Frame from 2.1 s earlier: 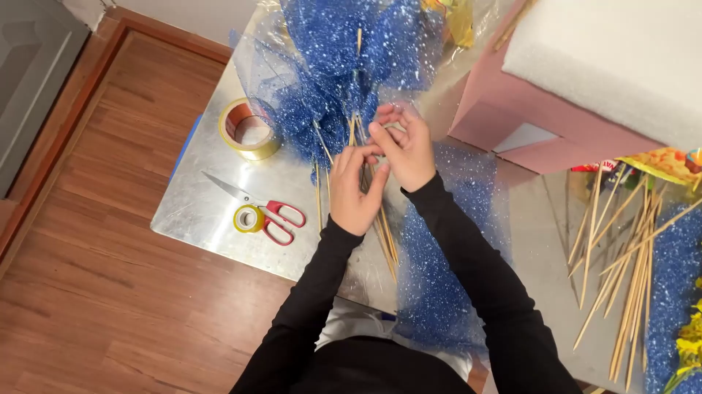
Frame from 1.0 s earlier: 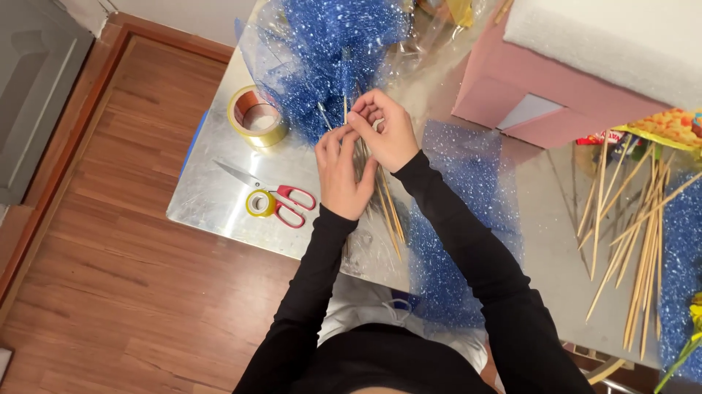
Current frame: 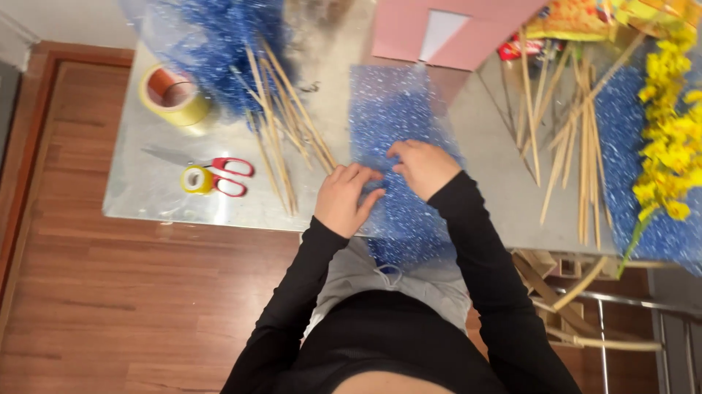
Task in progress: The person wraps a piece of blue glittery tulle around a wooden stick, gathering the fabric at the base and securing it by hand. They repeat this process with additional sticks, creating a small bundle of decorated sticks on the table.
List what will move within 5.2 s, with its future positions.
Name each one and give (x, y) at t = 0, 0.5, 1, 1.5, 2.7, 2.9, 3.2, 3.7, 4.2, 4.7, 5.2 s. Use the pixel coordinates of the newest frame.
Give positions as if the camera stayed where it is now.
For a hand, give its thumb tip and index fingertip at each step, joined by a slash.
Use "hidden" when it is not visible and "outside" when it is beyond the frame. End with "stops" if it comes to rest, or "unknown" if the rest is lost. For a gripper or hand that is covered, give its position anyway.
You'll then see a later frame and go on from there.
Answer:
blue glittery tulle sheet: (404, 202) (415, 218) (421, 206) (427, 203) (445, 212) (448, 210) (432, 186) (436, 196) (430, 193) (411, 154) (435, 137)
left hand: (383, 192)/(380, 182) (405, 201)/(405, 188) (409, 187)/(405, 162) (411, 229)/(404, 230) (428, 181)/(431, 178) (424, 174)/(438, 174) (390, 167)/(393, 169) (429, 218)/(390, 209) (404, 187)/(394, 175) (362, 155)/(361, 164) (399, 149)/(383, 122)
right hand: (397, 168)/(393, 158) (435, 220)/(435, 202) (445, 248)/(448, 228) (483, 207)/(478, 209) (497, 226)/(527, 218) (453, 242)/(483, 204) (516, 237)/(542, 185) (459, 181)/(449, 140) (449, 169)/(461, 146) (454, 141)/(486, 153) (501, 138)/(478, 115)

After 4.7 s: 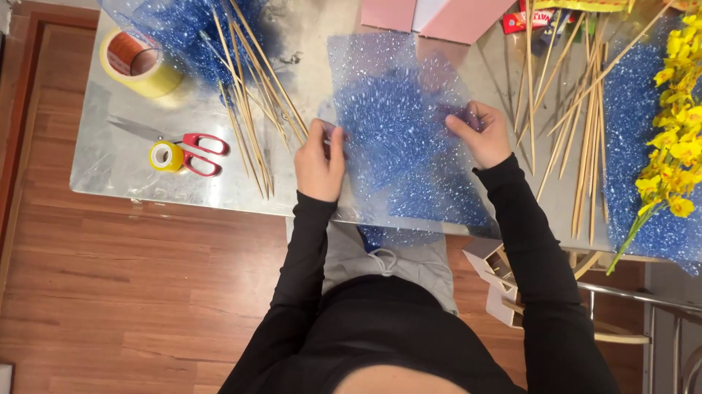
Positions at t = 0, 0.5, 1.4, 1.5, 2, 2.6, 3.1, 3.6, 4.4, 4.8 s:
blue glittery tulle sheet: (395, 131) (423, 112) (452, 143) (445, 154) (431, 167) (423, 163) (419, 162) (423, 157) (440, 136) (453, 110)
left hand: (337, 130)/(336, 140) (378, 125)/(365, 94) (347, 122)/(389, 97) (399, 126)/(412, 103) (399, 113)/(396, 116) (392, 109)/(392, 114) (385, 110)/(385, 117) (375, 102)/(383, 113) (385, 100)/(402, 85) (447, 189)/(415, 113)
right hand: (441, 118)/(476, 132) (492, 116)/(469, 89) (502, 155)/(481, 127) (478, 154)/(468, 130) (492, 136)/(487, 142) (432, 137)/(441, 129) (426, 125)/(434, 115) (459, 114)/(469, 111) (480, 122)/(471, 113) (487, 141)/(482, 135)

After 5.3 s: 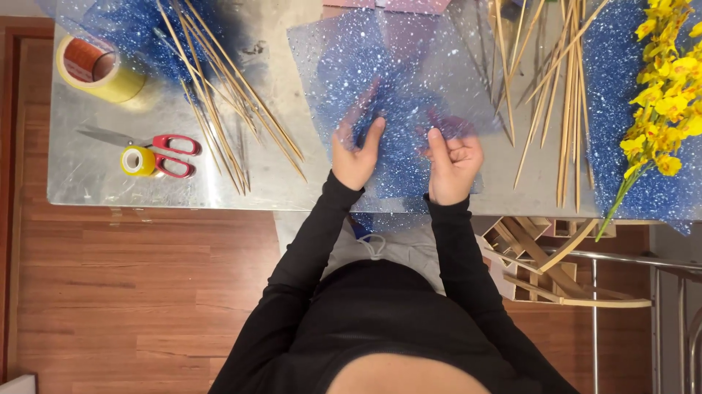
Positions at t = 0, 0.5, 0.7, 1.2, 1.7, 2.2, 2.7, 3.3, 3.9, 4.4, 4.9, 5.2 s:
blue glittery tulle sheet: (404, 93) (408, 95) (420, 93) (428, 103) (426, 102) (439, 114) (442, 110) (431, 101) (439, 102) (461, 96) (485, 79) (522, 93)
wooden stick: hidden hidden hidden hidden hidden hidden hidden hidden hidden hidden (564, 108) (533, 134)
left hand: (386, 115)/(379, 83) (389, 124)/(387, 102) (400, 122)/(396, 105) (398, 126)/(392, 103) (399, 136)/(398, 113) (411, 137)/(406, 114) (420, 144)/(416, 117) (390, 86)/(383, 96) (389, 103)/(365, 107) (434, 156)/(432, 179) (479, 112)/(491, 121) (511, 134)/(511, 147)
right hand: (437, 136)/(447, 137) (391, 126)/(405, 130) (410, 126)/(414, 132) (413, 143)/(414, 166) (430, 138)/(429, 140) (431, 156)/(429, 158) (417, 156)/(442, 139) (429, 146)/(434, 149) (429, 147)/(429, 149) (451, 148)/(459, 159) (513, 146)/(509, 157) (514, 157)/(523, 164)

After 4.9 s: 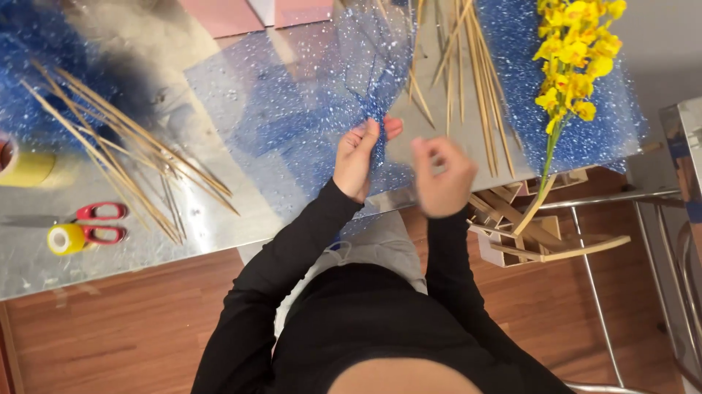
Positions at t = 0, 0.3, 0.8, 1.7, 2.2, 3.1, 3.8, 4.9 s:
blue glittery tulle sheet: (371, 82) (419, 83) (416, 88) (260, 108) (288, 117) (330, 118) (318, 120) (351, 126)
wooden stick: (449, 93) (445, 118) (415, 181) (310, 178) (304, 192) (329, 193) (327, 192) (334, 196)
left hand: (374, 116)/(392, 120) (419, 125)/(427, 137) (420, 126)/(434, 133) (277, 139)/(287, 175) (290, 148)/(290, 180) (326, 167)/(331, 179) (313, 163)/(305, 164) (324, 163)/(313, 145)
right hand: (415, 140)/(416, 151) (438, 142)/(448, 147) (423, 215)/(427, 219) (326, 192)/(316, 181) (313, 203)/(309, 195) (326, 158)/(330, 163) (333, 160)/(337, 162) (357, 162)/(356, 151)

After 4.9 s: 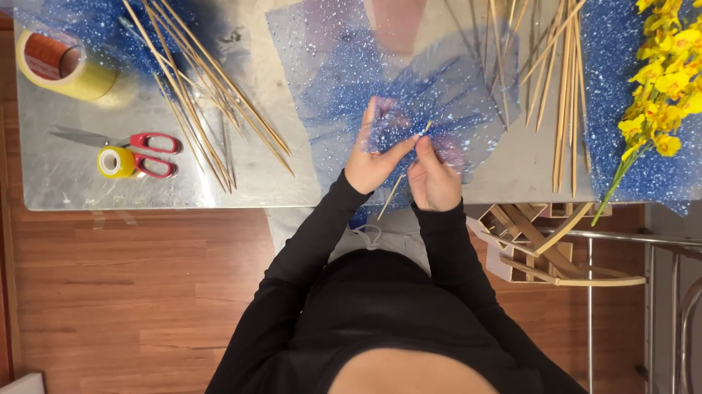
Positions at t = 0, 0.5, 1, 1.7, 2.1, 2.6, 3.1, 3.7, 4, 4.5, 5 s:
blue glittery tulle sheet: (437, 104) (430, 103) (424, 101) (435, 102) (429, 106) (421, 102) (457, 110) (323, 107) (214, 142) (130, 170) (116, 147)
wooden stick: (404, 172) (414, 180) (417, 177) (418, 181) (414, 187) (419, 185) (416, 179) (309, 199) (245, 222) (184, 236) (176, 219)
left hand: (407, 135)/(400, 114) (419, 178)/(426, 149) (420, 147)/(423, 150) (420, 150)/(418, 160) (422, 152)/(411, 165) (428, 151)/(423, 161) (415, 142)/(408, 143) (276, 173)/(282, 163) (210, 200)/(206, 198) (146, 212)/(148, 210) (128, 211)/(136, 219)
right hand: (423, 144)/(425, 132) (429, 144)/(428, 147) (429, 150)/(424, 149) (428, 154)/(439, 149) (425, 153)/(426, 165) (419, 151)/(429, 157) (447, 144)/(440, 156) (317, 159)/(323, 163) (244, 181)/(251, 188) (160, 201)/(168, 205) (150, 179)/(155, 181)

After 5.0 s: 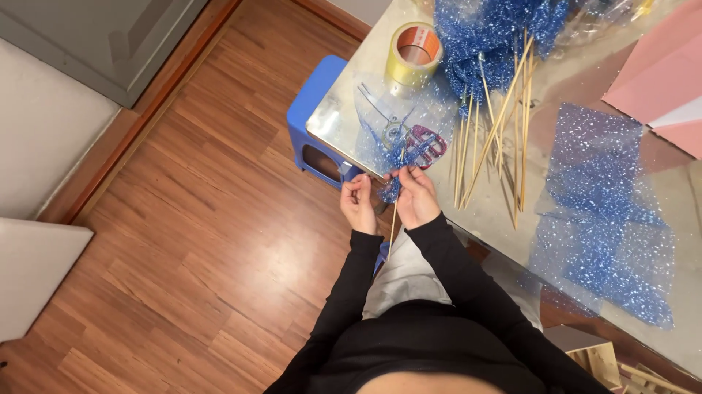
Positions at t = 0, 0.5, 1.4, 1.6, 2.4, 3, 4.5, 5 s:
blue glittery tulle sheet: (401, 131) (433, 126) (494, 147) (482, 146) (535, 187) (561, 187) (552, 169) (570, 182)
wooden stick: (395, 206) (429, 189) (505, 206) (498, 206) (498, 236) (503, 250) (521, 233) (519, 258)
left hand: (365, 177)/(363, 187) (440, 201)/(419, 205) (507, 186)/(482, 169) (494, 188)/(472, 174) (504, 204)/(479, 206) (514, 218)/(499, 217) (515, 203)/(494, 209) (532, 218)/(517, 214)
right hand: (403, 167)/(402, 170) (436, 155)/(438, 161) (508, 186)/(511, 182) (503, 194)/(506, 185) (515, 206)/(526, 200) (506, 224)/(505, 219) (522, 223)/(530, 219) (533, 232)/(537, 243)

